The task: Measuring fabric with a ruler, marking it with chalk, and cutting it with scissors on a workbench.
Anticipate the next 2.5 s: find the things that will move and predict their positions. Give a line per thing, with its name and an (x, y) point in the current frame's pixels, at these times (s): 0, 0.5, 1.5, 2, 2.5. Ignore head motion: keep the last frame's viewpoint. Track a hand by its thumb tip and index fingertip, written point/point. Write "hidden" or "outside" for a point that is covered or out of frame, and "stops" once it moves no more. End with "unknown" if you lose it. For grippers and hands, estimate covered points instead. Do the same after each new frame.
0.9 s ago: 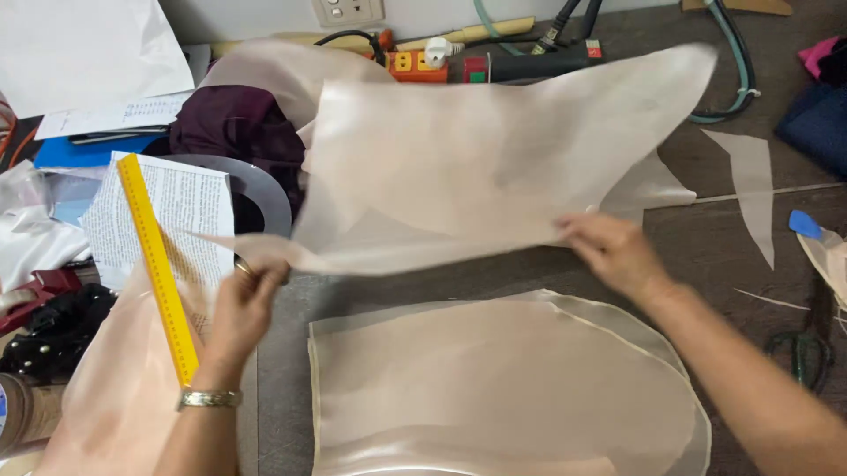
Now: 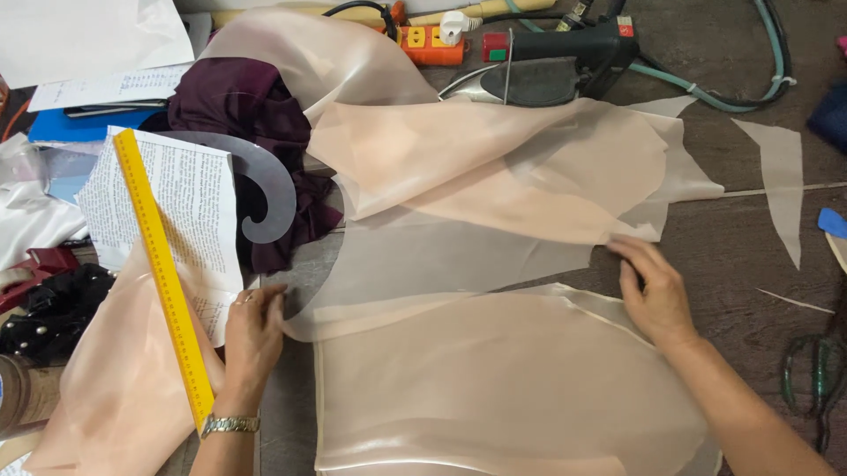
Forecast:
left hand: (278, 296)/(287, 290) (339, 260)/(330, 260) (301, 297)/(294, 301) (298, 299)/(286, 300) (298, 298)/(285, 301)
right hand: (624, 265)/(603, 246) (665, 222)/(653, 195) (588, 242)/(597, 239) (572, 258)/(583, 249) (574, 262)/(590, 247)

